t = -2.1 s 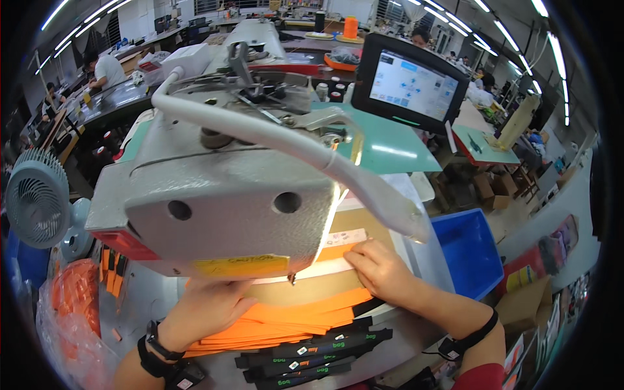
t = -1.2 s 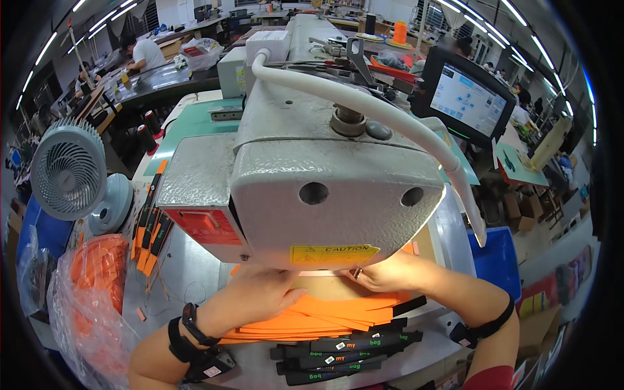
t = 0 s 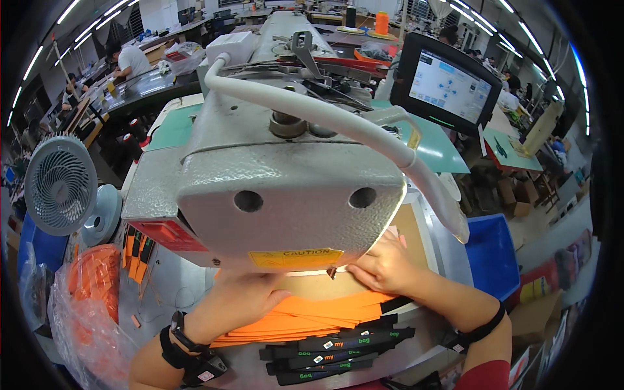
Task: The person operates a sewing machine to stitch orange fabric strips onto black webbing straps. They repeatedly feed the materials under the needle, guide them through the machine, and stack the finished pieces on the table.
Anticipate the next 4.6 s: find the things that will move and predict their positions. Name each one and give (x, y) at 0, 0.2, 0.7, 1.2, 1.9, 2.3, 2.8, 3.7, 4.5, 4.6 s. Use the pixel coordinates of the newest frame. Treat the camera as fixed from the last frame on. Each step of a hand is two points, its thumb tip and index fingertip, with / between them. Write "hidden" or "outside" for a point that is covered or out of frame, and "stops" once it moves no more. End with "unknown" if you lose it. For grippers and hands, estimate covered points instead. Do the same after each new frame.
orange strap with black logo label: hidden (362, 249) (345, 249) (343, 251) (369, 248) (382, 246) (390, 247) (384, 245) (297, 250) (295, 250)
left hand: (285, 296)/(291, 261) (281, 296)/(292, 261) (279, 298)/(287, 260) (280, 299)/(284, 266) (285, 295)/(291, 261) (286, 294)/(290, 260) (286, 286)/(285, 262) (282, 289)/(291, 258) (261, 284)/(274, 260) (259, 283)/(273, 260)
right hand: (349, 269)/(344, 257) (384, 263)/(377, 250) (402, 249)/(395, 239) (391, 270)/(379, 254) (368, 262)/(363, 253) (319, 276)/(327, 270) (322, 274)/(317, 262) (324, 269)/(324, 263) (310, 265)/(307, 262) (310, 264)/(306, 261)

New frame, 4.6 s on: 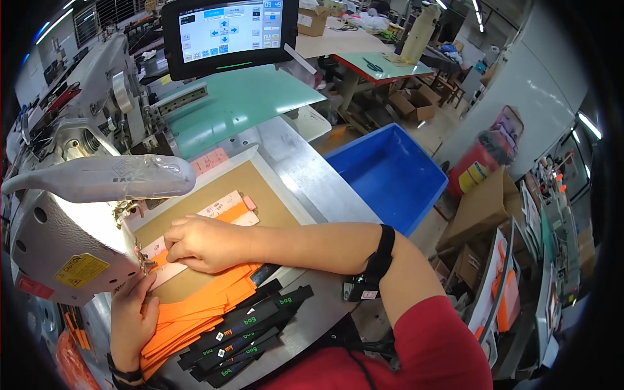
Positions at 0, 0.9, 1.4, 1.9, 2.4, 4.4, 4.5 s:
orange strap with black logo label: (164, 258) (165, 256) (162, 257) (160, 255) (157, 254) (235, 214) (234, 214)
left hand: (155, 302)/(151, 276) (149, 302)/(150, 276) (147, 295)/(151, 271) (146, 292)/(149, 272) (144, 291)/(147, 269) (171, 297)/(165, 265) (169, 298)/(163, 265)
right hand: (182, 265)/(178, 264) (198, 267)/(181, 262) (191, 267)/(183, 263) (186, 261)/(181, 260) (180, 260)/(179, 259) (212, 267)/(204, 257) (210, 269)/(204, 259)

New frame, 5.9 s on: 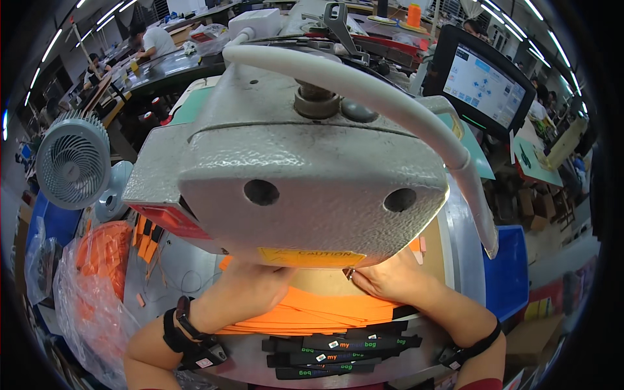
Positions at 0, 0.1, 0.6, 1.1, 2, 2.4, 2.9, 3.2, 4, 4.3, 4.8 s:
orange strap with black logo label: (414, 245) (414, 245) (414, 244) (347, 246) (411, 247) (412, 247) (411, 246) (410, 246) (409, 248) (403, 254) (393, 255)
left hand: (280, 278)/(297, 256) (279, 278)/(300, 253) (277, 277)/(301, 257) (280, 274)/(302, 252) (281, 278)/(301, 257) (280, 276)/(302, 254) (280, 277)/(307, 248) (280, 277)/(307, 247) (281, 277)/(310, 249) (283, 285)/(309, 257) (281, 282)/(304, 252)
right hand: (349, 271)/(345, 258) (348, 271)/(346, 259) (359, 260)/(353, 242) (416, 206)/(412, 182) (339, 282)/(337, 264) (342, 282)/(340, 263) (352, 274)/(342, 261) (352, 272)/(342, 261) (353, 274)/(343, 262) (354, 281)/(340, 266) (349, 282)/(337, 264)

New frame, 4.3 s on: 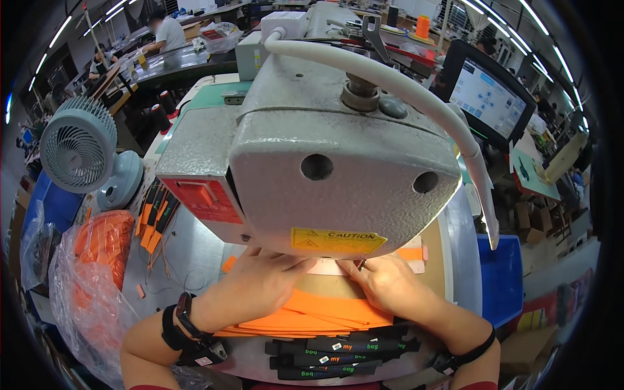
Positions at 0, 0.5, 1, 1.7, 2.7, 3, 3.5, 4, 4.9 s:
orange strap with black logo label: (406, 253) (396, 254) (217, 262) (206, 262) (187, 257) (183, 256) (188, 250) (195, 249) (211, 249)
left hand: (289, 281)/(315, 253) (286, 278)/(311, 248) (275, 282)/(304, 254) (271, 276)/(309, 248) (259, 266)/(285, 253) (258, 265)/(280, 257) (268, 258)/(292, 248) (270, 258)/(291, 244) (278, 268)/(302, 247)

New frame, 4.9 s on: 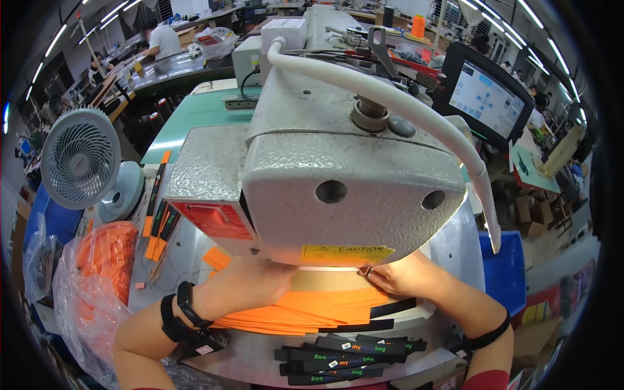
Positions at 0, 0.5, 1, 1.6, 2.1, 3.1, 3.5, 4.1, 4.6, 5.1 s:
orange strap with black logo label: (216, 258) (223, 259) hidden hidden hidden (356, 242) (352, 244) (347, 247) (324, 255) (338, 275)
left hand: (284, 274)/(307, 252) (284, 273)/(307, 251) (276, 269)/(306, 248) (287, 277)/(321, 252) (285, 277)/(320, 253) (333, 371)/(352, 331) (338, 356)/(339, 305) (313, 298)/(307, 252) (311, 296)/(313, 258) (320, 270)/(319, 262)
right hand: (361, 274)/(350, 263) (367, 275)/(356, 262) (372, 273)/(359, 262) (379, 277)/(367, 264) (382, 274)/(377, 255) (408, 252)/(418, 241) (407, 243)/(412, 245) (396, 256)/(396, 242) (356, 269)/(369, 279) (341, 282)/(352, 299)

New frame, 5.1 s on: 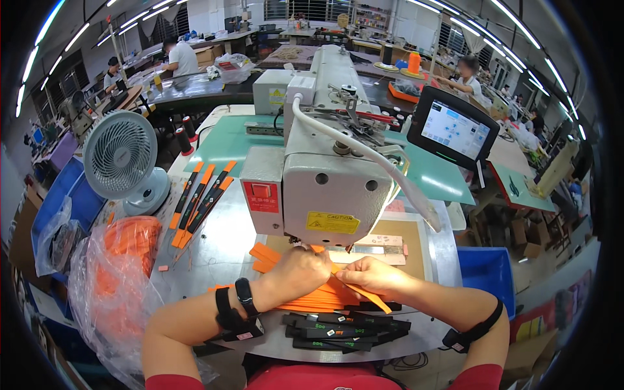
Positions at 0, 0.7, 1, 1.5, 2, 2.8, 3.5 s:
orange strap with black logo label: (331, 268) (290, 344) (238, 278) (231, 249) (279, 271) (285, 274) (293, 272)
left hand: (317, 265)/(317, 258) (275, 347)/(298, 339) (275, 279)/(281, 273) (273, 260)/(280, 270) (293, 280)/(300, 295) (263, 268)/(274, 268) (256, 270)/(271, 271)
right hand: (333, 273)/(342, 288) (326, 319)/(316, 309) (354, 253)/(357, 247) (360, 233)/(361, 237) (324, 297)/(323, 300) (335, 289)/(333, 293) (338, 283)/(340, 288)

